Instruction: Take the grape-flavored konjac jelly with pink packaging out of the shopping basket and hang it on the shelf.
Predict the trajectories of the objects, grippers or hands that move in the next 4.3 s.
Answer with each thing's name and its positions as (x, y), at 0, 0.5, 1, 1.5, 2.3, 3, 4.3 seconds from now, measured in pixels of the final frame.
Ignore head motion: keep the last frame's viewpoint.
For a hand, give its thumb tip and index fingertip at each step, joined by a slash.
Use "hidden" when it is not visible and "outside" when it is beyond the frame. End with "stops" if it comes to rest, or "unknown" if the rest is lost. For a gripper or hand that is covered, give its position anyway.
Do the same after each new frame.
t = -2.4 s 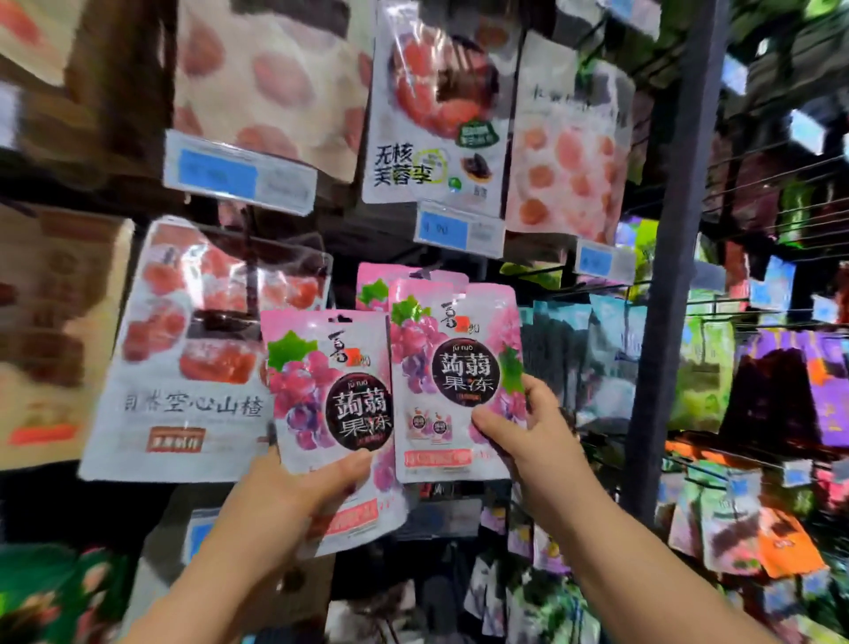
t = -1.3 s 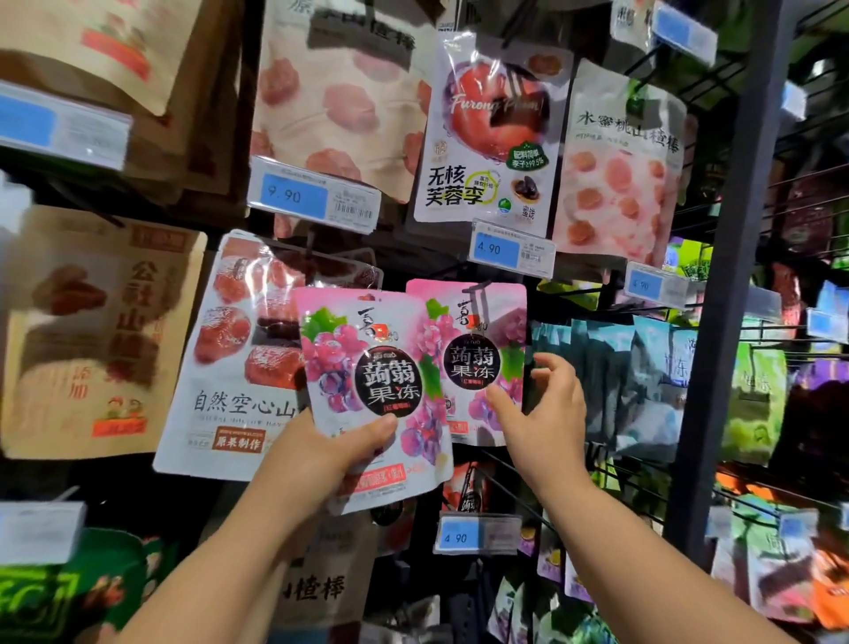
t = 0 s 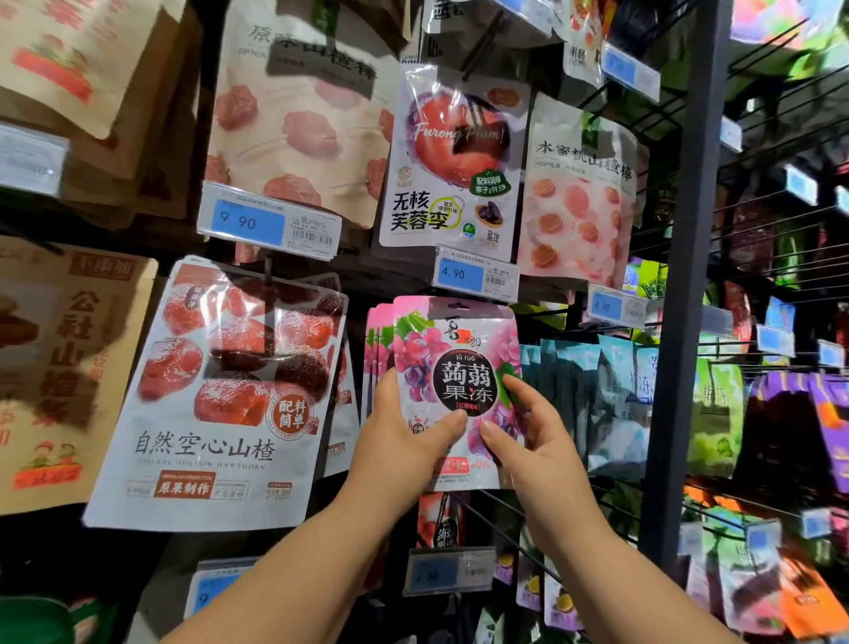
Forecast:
pink grape konjac jelly pouch: (458, 394) (436, 387) (410, 365) stops
left hand: (464, 412)/(412, 363) (442, 406)/(380, 352) (471, 493)/(457, 465) outside outside outside outside
right hand: (478, 425)/(497, 377) (451, 419)/(469, 376) (558, 503)/(563, 463) outside unknown

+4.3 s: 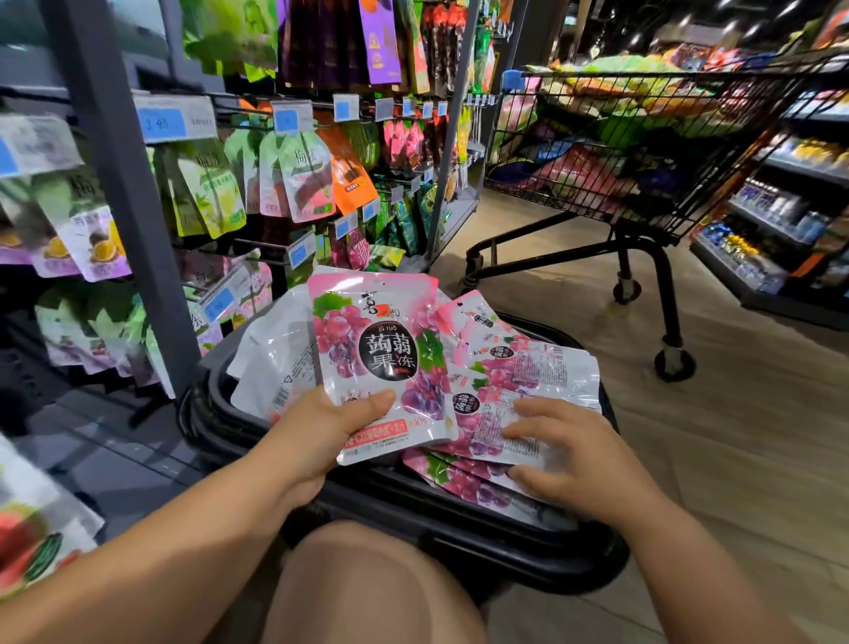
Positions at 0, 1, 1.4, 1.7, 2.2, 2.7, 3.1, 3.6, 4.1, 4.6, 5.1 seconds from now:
pink grape konjac jelly pouch: (385, 365) (308, 327) (224, 309) (71, 272) hidden hidden hidden hidden hidden hidden hidden
pink grape konjac jelly pouch: (507, 425) (499, 339) (351, 286) (226, 239) outside hidden hidden hidden hidden hidden hidden
left hand: (392, 404)/(395, 387) (349, 345)/(341, 339) (308, 339)/(305, 308) (200, 312)/(201, 284) outside unknown
right hand: (509, 473)/(498, 439) (582, 339)/(570, 357) (444, 287)/(427, 298) (326, 242)/(320, 257) outside unknown

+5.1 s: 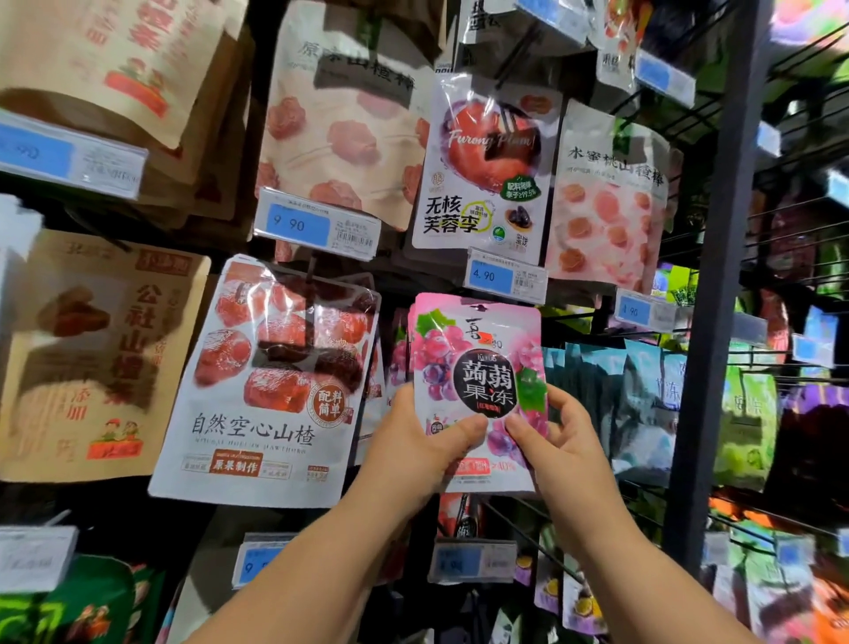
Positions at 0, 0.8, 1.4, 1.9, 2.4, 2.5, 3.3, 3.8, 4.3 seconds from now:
pink grape konjac jelly pouch: (480, 394) (486, 386) (463, 383) (446, 376) (472, 392) stops
left hand: (483, 420)/(447, 387) (487, 399)/(426, 340) (472, 404)/(435, 352) (435, 400)/(419, 347) (483, 441)/(472, 383) (541, 488)/(529, 427) outside outside outside
right hand: (504, 418)/(521, 384) (506, 396)/(523, 368) (478, 395)/(513, 367) (457, 403)/(480, 378) (517, 442)/(530, 404) (575, 482)/(578, 443) unknown

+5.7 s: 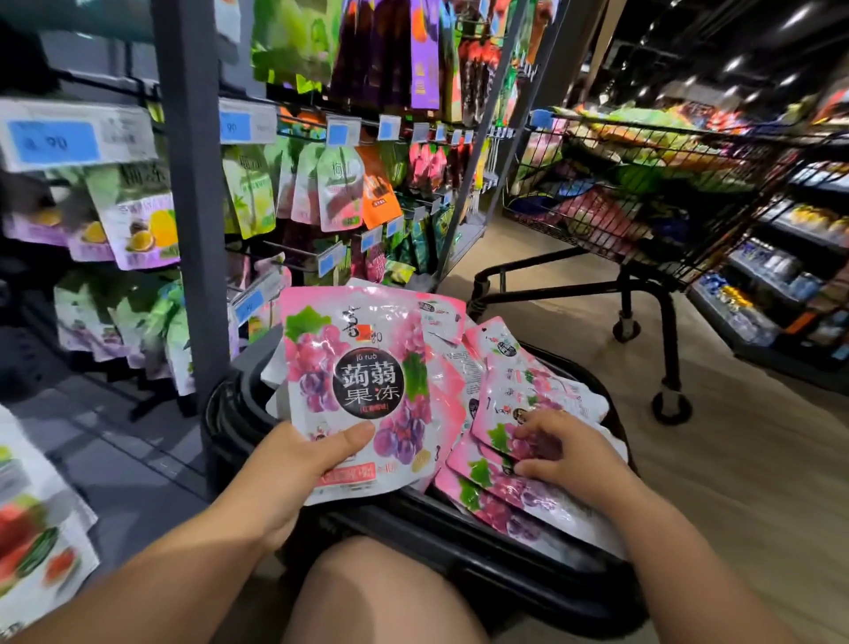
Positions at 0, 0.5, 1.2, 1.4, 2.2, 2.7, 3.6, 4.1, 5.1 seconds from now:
pink grape konjac jelly pouch: (361, 392) (361, 398) (314, 354) (266, 341) hidden hidden hidden hidden hidden
pink grape konjac jelly pouch: (537, 418) (543, 408) (460, 348) (403, 343) outside hidden hidden hidden hidden
left hand: (378, 436)/(375, 403) (384, 446)/(375, 412) (347, 405)/(341, 370) (345, 401)/(332, 369) outside unknown
right hand: (507, 473)/(513, 438) (523, 438)/(530, 449) (529, 299)/(515, 315) (475, 286)/(459, 296) outside unknown

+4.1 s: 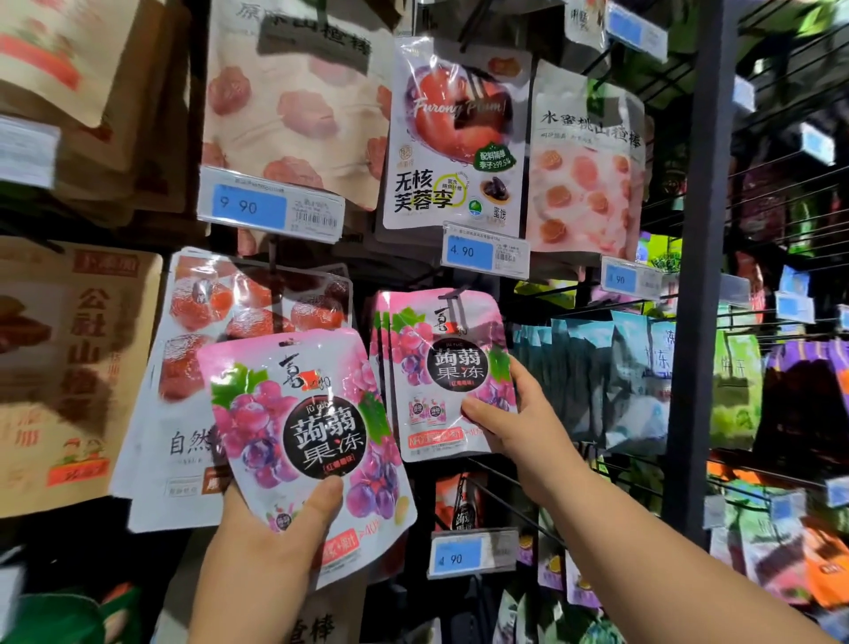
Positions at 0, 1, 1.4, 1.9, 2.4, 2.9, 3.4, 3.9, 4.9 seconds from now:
pink grape konjac jelly pouch: (310, 451) (449, 391) (468, 379) (459, 372) (442, 370) (430, 369) (408, 355) stops
pink grape konjac jelly pouch: (451, 373) (408, 345) (388, 333) hidden hidden hidden hidden hidden hidden
left hand: (345, 468)/(292, 440) (453, 423)/(442, 404) (473, 411)/(421, 372) (468, 389)/(392, 329) (451, 384)/(401, 327) (433, 395)/(388, 344) (520, 504)/(493, 474) outside outside
right hand: (459, 408)/(481, 357) (480, 395)/(490, 399) (486, 399)/(508, 386) (482, 377)/(502, 367) (468, 401)/(498, 354) (449, 417)/(480, 368) (544, 489)/(544, 444) outside outside

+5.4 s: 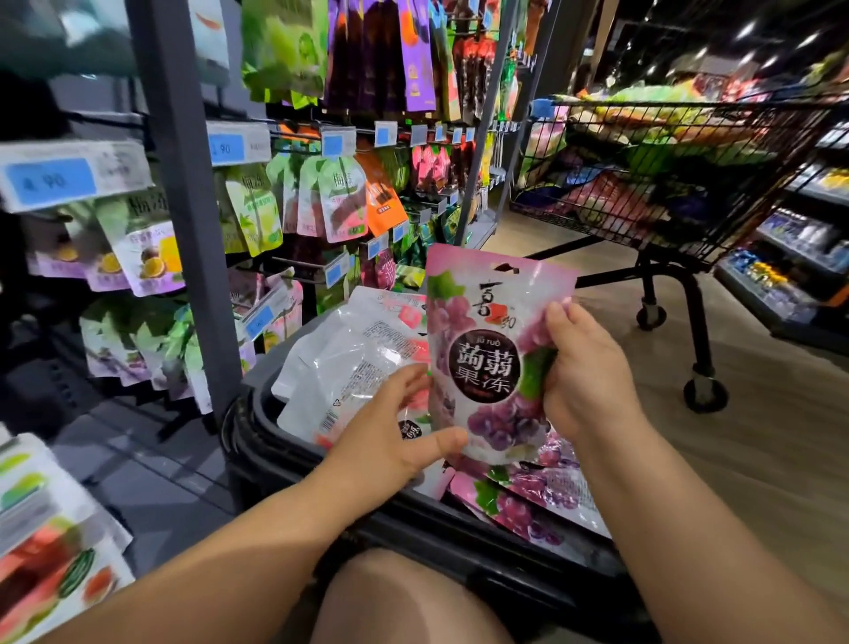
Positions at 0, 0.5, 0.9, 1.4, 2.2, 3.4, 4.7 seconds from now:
pink grape konjac jelly pouch: (494, 356) (425, 392) (375, 404) (371, 407) (374, 407) outside hidden
pink grape konjac jelly pouch: (557, 485) (557, 485) (557, 485) (521, 472) (531, 410) hidden hidden
left hand: (475, 441)/(437, 361) (446, 459)/(436, 416) (407, 467)/(399, 431) (390, 460)/(395, 427) (390, 462)/(394, 424) (52, 334)/(0, 361) unknown
right hand: (543, 311)/(534, 325) (498, 332)/(487, 348) (494, 466)/(502, 435) (525, 419)/(523, 433) (613, 343)/(595, 352) (191, 282)/(234, 218) unknown

